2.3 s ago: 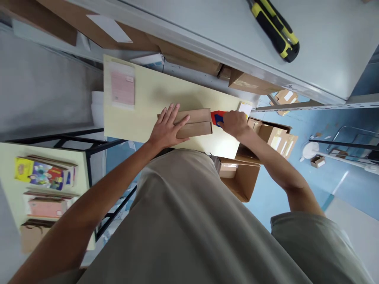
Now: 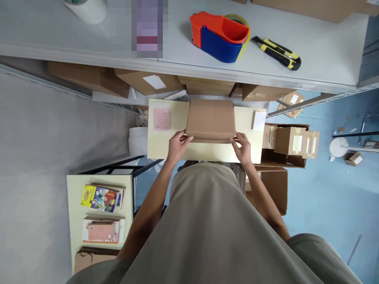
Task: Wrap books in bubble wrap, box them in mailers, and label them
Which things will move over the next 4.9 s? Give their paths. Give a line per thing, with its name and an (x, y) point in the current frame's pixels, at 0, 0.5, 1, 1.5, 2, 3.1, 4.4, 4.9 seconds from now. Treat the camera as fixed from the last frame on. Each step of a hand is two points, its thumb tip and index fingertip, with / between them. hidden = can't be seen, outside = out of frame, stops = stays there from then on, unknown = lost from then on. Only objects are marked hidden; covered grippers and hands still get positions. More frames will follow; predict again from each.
brown cardboard mailer box: (211, 120) (206, 130) (206, 130) (206, 130) (206, 130) (207, 127) (208, 133) (208, 133)
right hand: (230, 138)/(230, 131) (231, 137)/(227, 134) (228, 129)/(225, 127) (224, 131)/(224, 131) (224, 132)/(224, 132) (233, 124)/(226, 126) (230, 132)/(231, 129) (228, 139)/(230, 135)

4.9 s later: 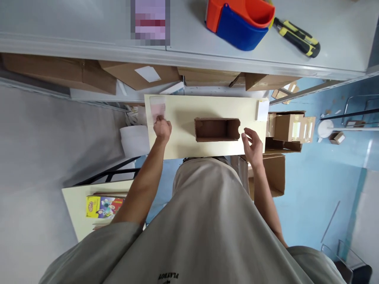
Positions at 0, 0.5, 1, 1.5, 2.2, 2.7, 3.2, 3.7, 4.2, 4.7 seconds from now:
pink book in bubble wrap: (158, 110) (178, 105) (224, 108) (215, 127) (208, 128) (210, 129) (207, 132) (218, 129) stops
left hand: (168, 122)/(163, 118) (170, 123)/(170, 122) (222, 124)/(208, 93) (206, 126)/(211, 122) (197, 131)/(198, 125) (196, 133)/(198, 124) (199, 133)/(201, 123) (199, 131)/(197, 129) (204, 129)/(197, 125) (199, 127)/(195, 125)
right hand: (243, 134)/(242, 129) (214, 120)/(205, 115) (234, 118)/(227, 114) (227, 126)/(221, 123) (219, 131)/(217, 125) (228, 128)/(221, 124) (216, 133)/(213, 130) (248, 132)/(246, 134) (236, 131)/(238, 133) (241, 132)/(240, 133)

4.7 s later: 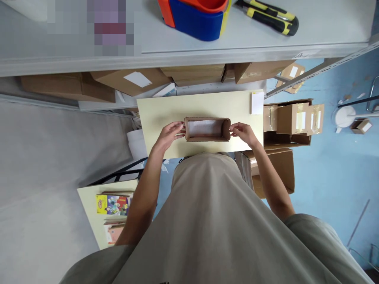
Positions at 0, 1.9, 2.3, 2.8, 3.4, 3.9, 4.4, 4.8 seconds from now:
right hand: (228, 128)/(230, 128) (212, 125)/(220, 123) (218, 124)/(226, 128) (219, 124)/(224, 126) (220, 132)/(225, 133) (219, 125)/(221, 121) (217, 127)/(221, 124) (222, 138)/(230, 113)

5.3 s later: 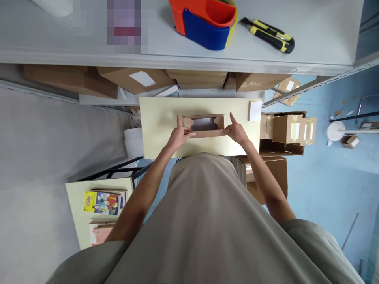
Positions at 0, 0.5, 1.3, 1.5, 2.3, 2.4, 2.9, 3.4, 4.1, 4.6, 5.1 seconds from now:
orange and blue tape dispenser: (203, 22) (203, 22) (203, 22) (203, 22) (203, 22) (203, 22) (203, 22) (203, 22) (203, 22) (200, 40) (193, 113)
left hand: (195, 134)/(181, 112) (195, 129)/(187, 112) (191, 128)/(190, 125) (190, 126)/(186, 123) (194, 118)/(193, 114) (195, 121)/(193, 114) (196, 138)/(193, 122) (190, 129)/(195, 128) (191, 84)/(200, 80) (190, 79)/(188, 74) (178, 122)/(179, 117)
right hand: (219, 130)/(229, 112) (220, 128)/(221, 116) (219, 129)/(216, 127) (218, 126)/(218, 124) (217, 122)/(214, 120) (216, 124)/(215, 118) (213, 142)/(216, 133) (220, 132)/(219, 131) (211, 71)/(211, 56) (193, 58)/(202, 54) (186, 125)/(194, 117)

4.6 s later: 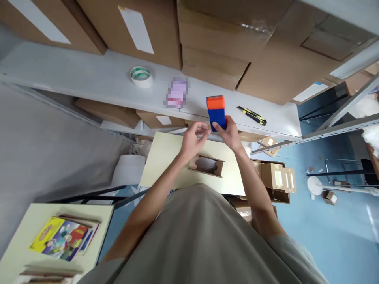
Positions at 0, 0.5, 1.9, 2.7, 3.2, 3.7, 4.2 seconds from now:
orange and blue tape dispenser: (216, 113) (204, 149) (203, 164) (201, 164) (201, 166) (199, 163) (215, 163)
left hand: (209, 130)/(208, 127) (194, 154)/(194, 151) (188, 156)/(189, 161) (194, 160)/(192, 158) (204, 173)/(207, 153) (202, 167)/(204, 163) (203, 167)/(203, 163)
right hand: (212, 121)/(215, 118) (200, 157)/(203, 153) (195, 163)/(211, 169) (193, 164)/(209, 170) (194, 167)/(210, 168) (190, 163)/(207, 162) (208, 163)/(223, 163)

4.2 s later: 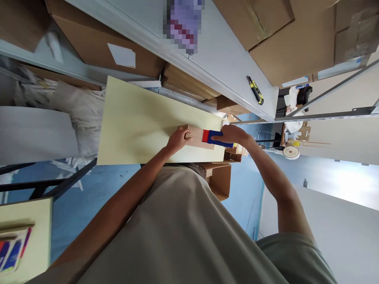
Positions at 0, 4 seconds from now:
brown cardboard mailer box: (198, 137) (176, 124)
orange and blue tape dispenser: (216, 138) (197, 152)
left hand: (191, 139)/(190, 135) (162, 147)/(162, 137)
right hand: (210, 139)/(223, 139) (195, 156)/(197, 153)

